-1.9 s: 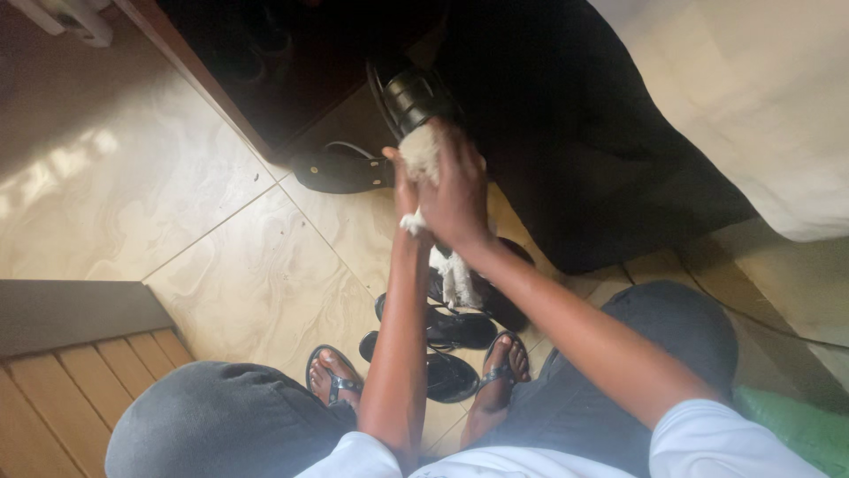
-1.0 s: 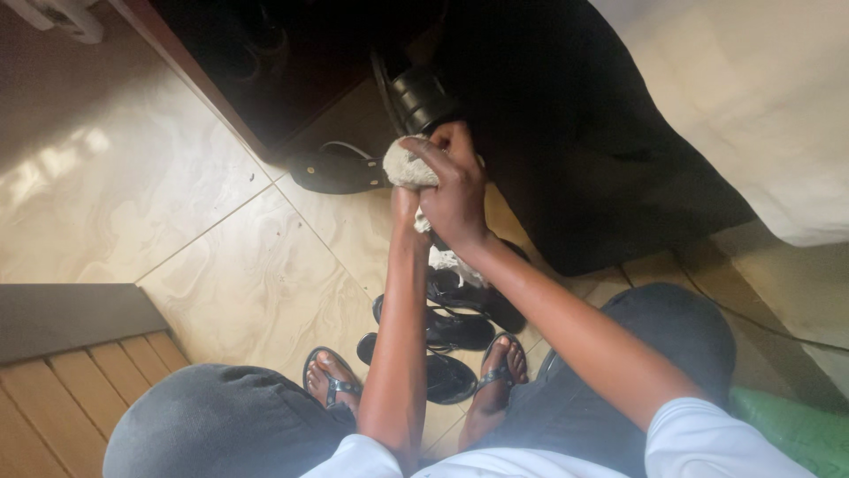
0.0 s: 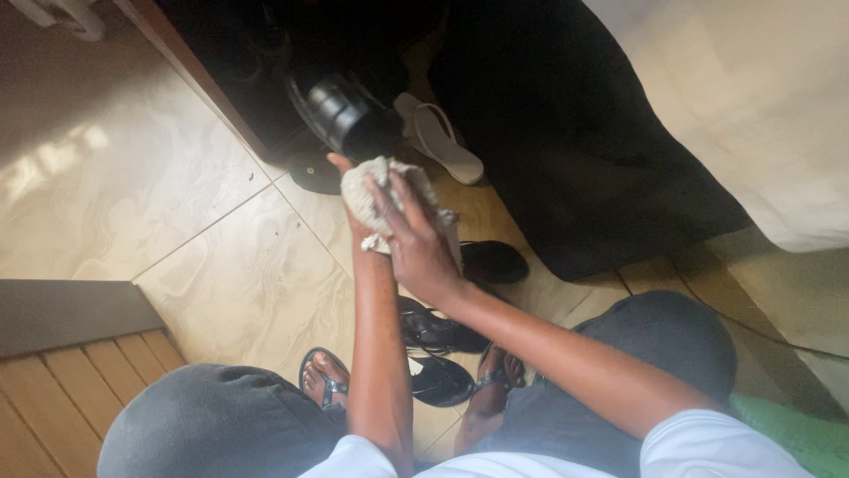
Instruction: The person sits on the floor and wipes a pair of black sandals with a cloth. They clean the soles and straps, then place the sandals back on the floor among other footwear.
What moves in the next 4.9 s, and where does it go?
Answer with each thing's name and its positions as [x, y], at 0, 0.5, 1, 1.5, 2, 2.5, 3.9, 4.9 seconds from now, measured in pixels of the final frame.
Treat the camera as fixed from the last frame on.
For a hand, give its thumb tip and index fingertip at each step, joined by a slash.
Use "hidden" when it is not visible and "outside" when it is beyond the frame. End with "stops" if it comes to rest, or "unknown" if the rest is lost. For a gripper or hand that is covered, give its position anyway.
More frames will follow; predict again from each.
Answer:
black slide sandal with wide strap: [361, 135] [412, 135] [433, 145] [381, 133] [430, 137] [378, 133] [404, 147] [460, 171]
off-white cloth: [385, 197] [428, 151] [425, 89] [380, 185] [421, 85] [378, 181] [456, 105] [467, 110]
left hand: [334, 158]/[378, 163] [380, 143]/[424, 147] [409, 155]/[433, 155] [346, 154]/[394, 150] [406, 158]/[427, 151] [353, 149]/[391, 145] [422, 173]/[397, 145] [464, 189]/[453, 163]
right hand: [391, 228]/[375, 181] [435, 168]/[428, 145] [443, 153]/[444, 153] [411, 204]/[393, 162] [427, 152]/[427, 143] [411, 212]/[393, 182] [466, 146]/[468, 109] [486, 125]/[484, 86]

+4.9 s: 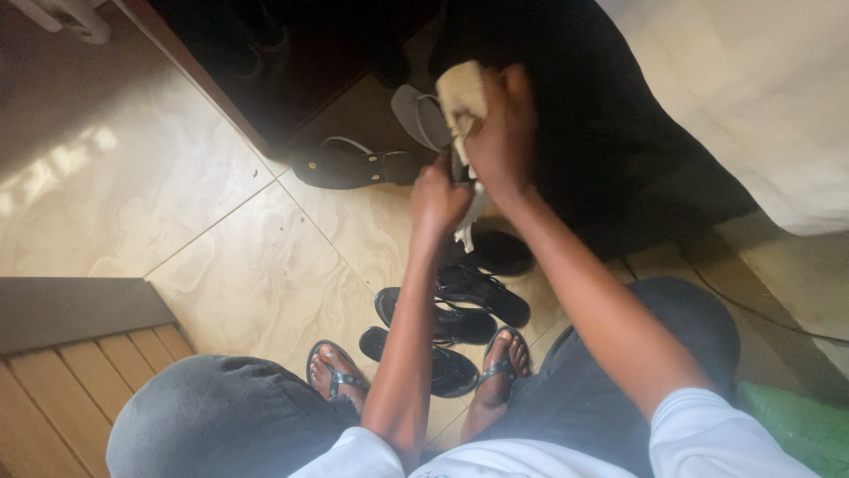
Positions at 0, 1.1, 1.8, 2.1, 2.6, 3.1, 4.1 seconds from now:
black slide sandal with wide strap: [458, 165] [473, 161] [486, 154] [457, 161] [475, 149] [453, 173] hidden
off-white cloth: [462, 101] [504, 101] [536, 119] [494, 144] [525, 102] [466, 113] [433, 131]
left hand: [463, 182]/[451, 156] [465, 196]/[457, 144] [450, 203]/[469, 147] [434, 200]/[445, 141] [450, 187]/[464, 128] [431, 197]/[444, 147] [458, 164]/[447, 140]
right hand: [482, 116]/[479, 75] [510, 88]/[528, 52] [540, 80]/[525, 75] [489, 112]/[478, 100] [525, 66]/[518, 54] [495, 127]/[476, 97] [426, 150]/[425, 156]

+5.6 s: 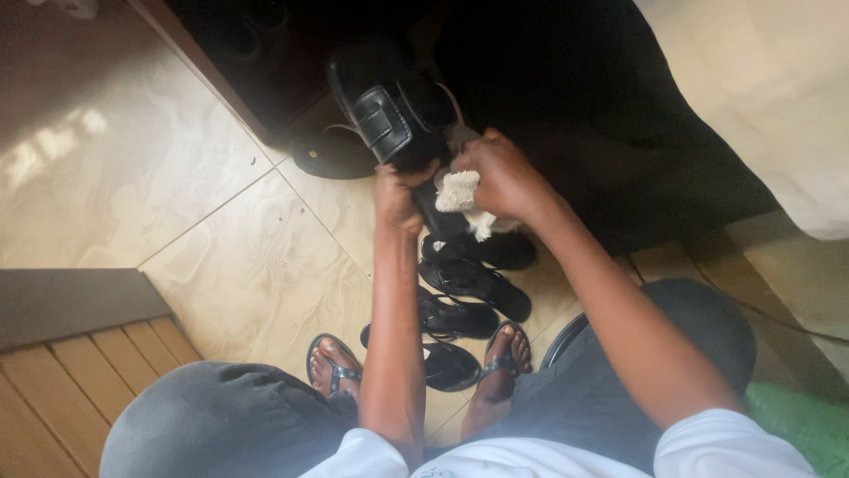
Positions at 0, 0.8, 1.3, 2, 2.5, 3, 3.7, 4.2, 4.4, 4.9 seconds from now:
black slide sandal with wide strap: [402, 143] [409, 169] [457, 177] [439, 190] [430, 192] [466, 173] [462, 165] [448, 176] [451, 172] [421, 143]
off-white cloth: [464, 199] [445, 168] [496, 89] [461, 111] [456, 119] [515, 114] [527, 106] [462, 78] [468, 82] [474, 155]
left hand: [436, 171]/[429, 138] [406, 155]/[423, 145] [458, 177]/[465, 175] [438, 162]/[441, 151] [446, 169]/[445, 156] [461, 182]/[438, 135] [469, 191]/[449, 137] [456, 191]/[461, 165] [456, 194]/[461, 163] [425, 172]/[435, 142]
right hand: [478, 187]/[458, 165] [452, 181]/[431, 136] [509, 103]/[510, 72] [477, 136]/[476, 95] [454, 129]/[477, 88] [509, 105]/[523, 71] [530, 79]/[543, 54] [451, 113]/[448, 70] [472, 97]/[457, 65] [476, 147]/[482, 102]

